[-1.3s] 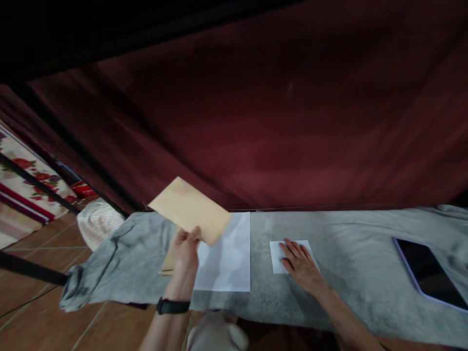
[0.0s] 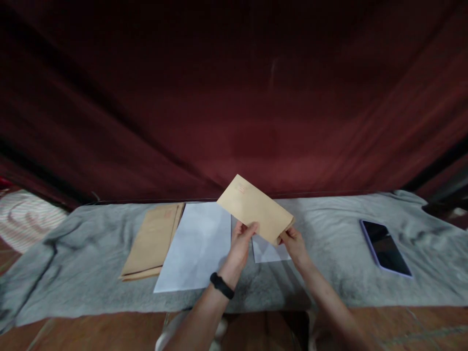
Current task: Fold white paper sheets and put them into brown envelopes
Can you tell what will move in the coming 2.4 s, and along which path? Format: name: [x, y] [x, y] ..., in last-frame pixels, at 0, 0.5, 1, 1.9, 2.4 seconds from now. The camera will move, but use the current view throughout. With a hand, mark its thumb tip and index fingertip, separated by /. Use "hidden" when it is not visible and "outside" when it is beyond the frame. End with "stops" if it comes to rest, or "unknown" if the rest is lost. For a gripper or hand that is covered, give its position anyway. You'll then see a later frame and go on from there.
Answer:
brown envelope: [255, 209] [249, 225] [249, 226] [251, 221] [254, 223]
left hand: [257, 225]/[251, 216] [228, 212]/[232, 214] [226, 209]/[231, 212] [229, 210]/[233, 208] [233, 210]/[239, 211]

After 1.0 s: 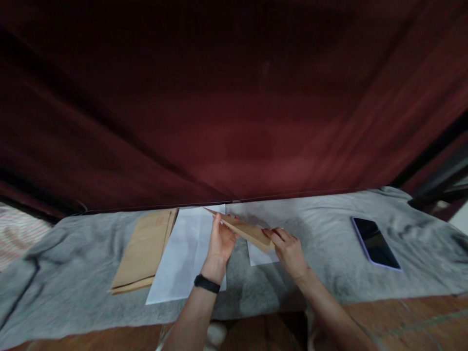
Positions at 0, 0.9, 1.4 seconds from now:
right hand: [278, 241]/[262, 233] [273, 240]/[261, 238] [270, 244]/[259, 242]

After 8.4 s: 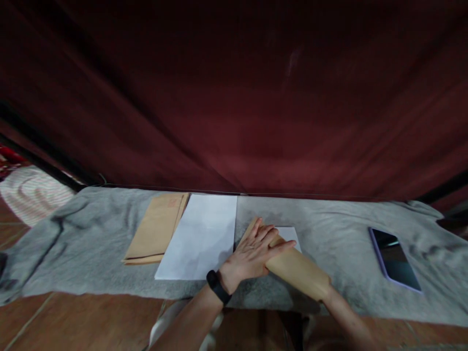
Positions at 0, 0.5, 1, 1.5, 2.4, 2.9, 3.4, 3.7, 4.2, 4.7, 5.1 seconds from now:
brown envelope: [285, 262] [280, 255] [265, 236] [251, 224] [242, 222] [243, 223] [244, 220] [248, 222] [259, 227] stops
folded white paper: [285, 239] [285, 239] [285, 239] [275, 245] [304, 218] [300, 218] [300, 224] [296, 222] [290, 220] stops
left hand: [271, 263]/[293, 242] [273, 263]/[300, 247] [260, 245]/[280, 225] [247, 234]/[252, 206] [240, 234]/[243, 204] [242, 235]/[245, 204] [243, 228]/[248, 203] [247, 231]/[253, 204] [256, 241]/[262, 210] stops

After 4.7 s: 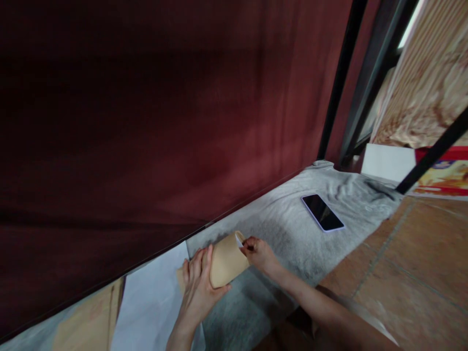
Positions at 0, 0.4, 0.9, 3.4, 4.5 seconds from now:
brown envelope: [216, 264] [216, 264] [218, 256] [233, 248] [232, 242]
left hand: [222, 279]/[210, 247] [222, 278]/[211, 247] [224, 273]/[212, 246] [236, 279]/[227, 260] [236, 285]/[247, 271]
right hand: [240, 251]/[242, 256] [242, 250]/[245, 248] [242, 244]/[246, 248] [257, 265]/[249, 249] [251, 268]/[241, 266]

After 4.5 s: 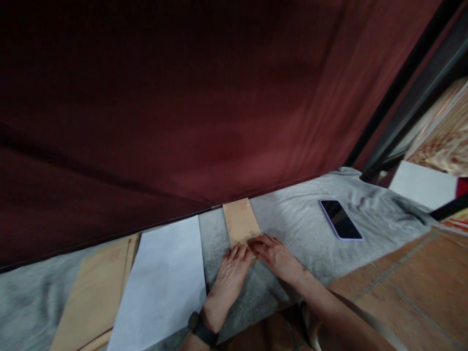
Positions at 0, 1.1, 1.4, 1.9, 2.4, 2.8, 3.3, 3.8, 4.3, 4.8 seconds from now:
left hand: [241, 266]/[253, 256] [246, 214]/[248, 204] [250, 230]/[253, 218] [245, 265]/[252, 253] [243, 256]/[248, 257] [252, 273]/[254, 254] [251, 278]/[251, 253] [249, 282]/[242, 258] [236, 259]/[232, 244] [247, 251]/[241, 239]
right hand: [259, 254]/[249, 250] [255, 253]/[246, 242] [257, 253]/[247, 243] [266, 256]/[255, 248] [264, 250]/[258, 247] [257, 252]/[250, 247] [250, 279]/[248, 253] [260, 274]/[260, 248] [255, 269]/[260, 244] [259, 258]/[255, 237]

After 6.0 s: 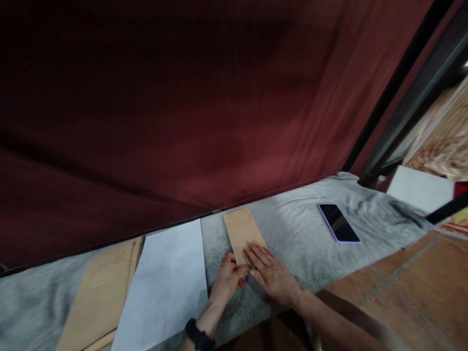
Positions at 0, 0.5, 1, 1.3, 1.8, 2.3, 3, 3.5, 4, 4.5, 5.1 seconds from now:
left hand: [249, 266]/[240, 263] [237, 259]/[239, 259] [255, 245]/[257, 232] [253, 224]/[251, 213] [252, 235]/[253, 223] [259, 272]/[261, 252] [291, 293]/[270, 268] [294, 296]/[271, 266] [295, 297]/[275, 265] [283, 291]/[273, 273] [250, 269]/[250, 253]
right hand: [252, 273]/[245, 253] [249, 283]/[246, 258] [248, 287]/[247, 264] [250, 286]/[246, 259] [257, 287]/[247, 265] [268, 266]/[265, 278] [249, 255]/[243, 243] [242, 229]/[244, 216] [238, 237]/[232, 226] [253, 259]/[244, 248] [268, 252]/[262, 249]

